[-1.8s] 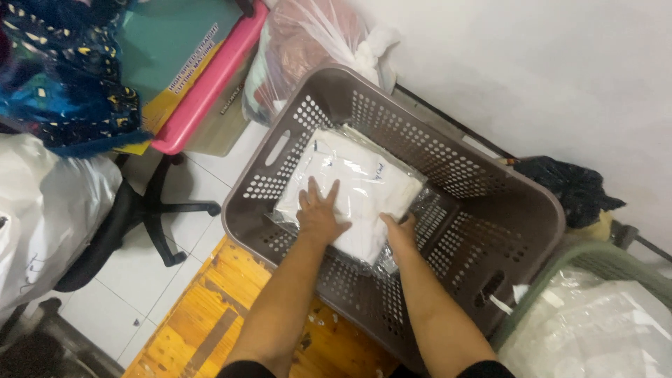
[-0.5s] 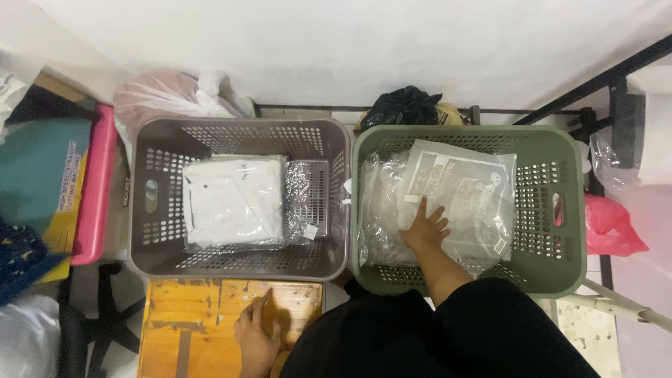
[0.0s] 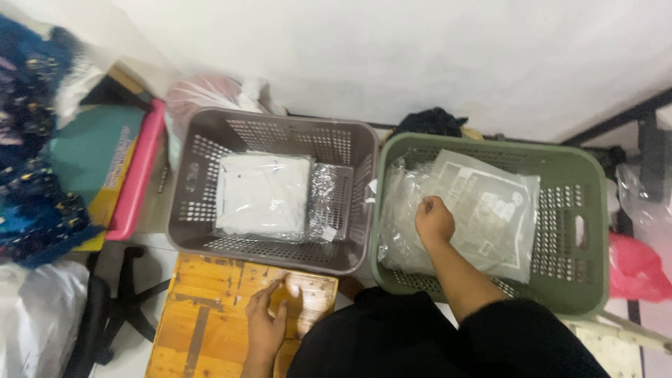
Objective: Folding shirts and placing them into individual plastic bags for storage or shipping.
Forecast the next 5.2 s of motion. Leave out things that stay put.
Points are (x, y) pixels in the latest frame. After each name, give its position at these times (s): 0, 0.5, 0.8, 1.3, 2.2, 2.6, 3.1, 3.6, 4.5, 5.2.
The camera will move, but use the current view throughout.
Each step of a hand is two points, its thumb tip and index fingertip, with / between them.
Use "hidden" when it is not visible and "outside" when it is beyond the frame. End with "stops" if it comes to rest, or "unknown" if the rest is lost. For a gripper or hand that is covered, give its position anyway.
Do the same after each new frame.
clear plastic bag: (478, 215) (251, 266) outside outside outside outside outside outside outside outside
small white sticker: (347, 244) (217, 309) outside outside outside (221, 357) (241, 291) (238, 308) stops
left hand: (282, 302)/(278, 282) (233, 313)/(223, 295) outside outside outside outside outside outside outside outside
right hand: (426, 203)/(423, 203) (239, 344)/(226, 338) outside outside outside (211, 377)/(208, 371) (249, 309)/(241, 297) (235, 346)/(228, 315) outside outside

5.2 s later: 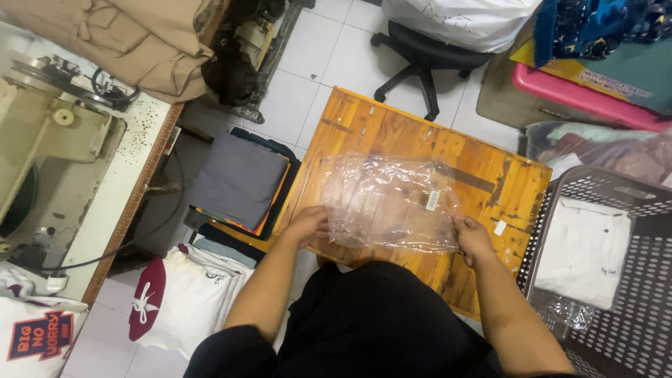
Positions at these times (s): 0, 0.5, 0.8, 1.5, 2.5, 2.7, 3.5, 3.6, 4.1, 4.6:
clear plastic bag: (391, 204) (408, 207) (413, 219) (470, 172) (379, 219) (384, 220) (368, 215) stops
white and maroon hooded shirt: (178, 302) (178, 302) (178, 302) (178, 302) (178, 302) (178, 302) (178, 302) (178, 302) (178, 302) (118, 302)
left hand: (333, 210)/(332, 205) (350, 200)/(346, 195) (345, 181)/(354, 188) (408, 196)/(414, 198) (292, 262)/(289, 257) (242, 288)/(239, 276) (209, 308)/(182, 297) (208, 307)/(179, 298) (203, 313)/(165, 307) (131, 332)/(101, 327)
right hand: (459, 216)/(452, 223) (476, 233)/(469, 236) (475, 239)/(470, 236) (538, 191)/(563, 176) (407, 245)/(421, 220) (403, 239)/(401, 217) (382, 215)/(385, 195) (379, 215)/(380, 196) (376, 218)/(379, 200) (370, 221)/(376, 200)

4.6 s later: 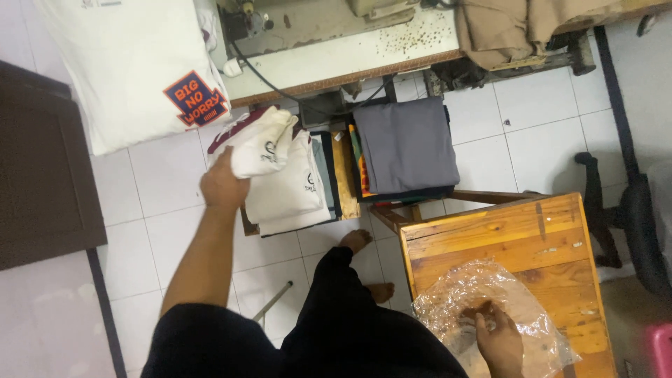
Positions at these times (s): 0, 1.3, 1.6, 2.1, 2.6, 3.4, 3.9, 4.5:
clear plastic bag: (494, 318) (495, 301) stops
white and maroon hooded shirt: (255, 142) (531, 372) (505, 359) (507, 371) outside outside outside outside
left hand: (244, 176)/(231, 147) outside (510, 339)/(496, 303) (535, 376)/(530, 338) outside/(564, 352) outside/(612, 374) outside outside
right hand: (479, 315)/(495, 304) outside outside outside outside outside outside outside

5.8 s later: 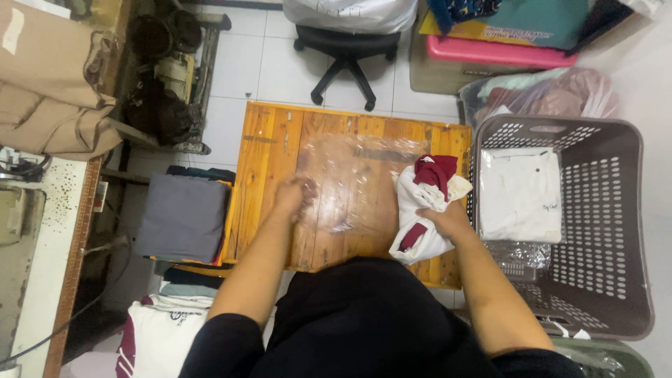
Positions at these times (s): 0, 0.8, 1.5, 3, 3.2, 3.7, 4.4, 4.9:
clear plastic bag: (352, 184) (318, 173) (319, 173) (412, 102) (395, 110) (389, 140) (368, 154) (367, 155)
white and maroon hooded shirt: (427, 205) (442, 227) (396, 217) (396, 187) (393, 179) (379, 175) (368, 175) (369, 174)
left hand: (308, 179)/(311, 179) (377, 203)/(384, 198) (368, 192)/(370, 194) (378, 174)/(365, 149) (374, 184)/(372, 161) (361, 200)/(350, 173) (338, 191)/(332, 189) (339, 194)/(331, 191)
right hand: (412, 210)/(433, 187) (433, 252)/(443, 216) (386, 245)/(395, 211) (397, 190)/(414, 167) (384, 171)/(414, 157) (370, 162)/(411, 161) (367, 198)/(394, 173) (392, 193)/(403, 175)

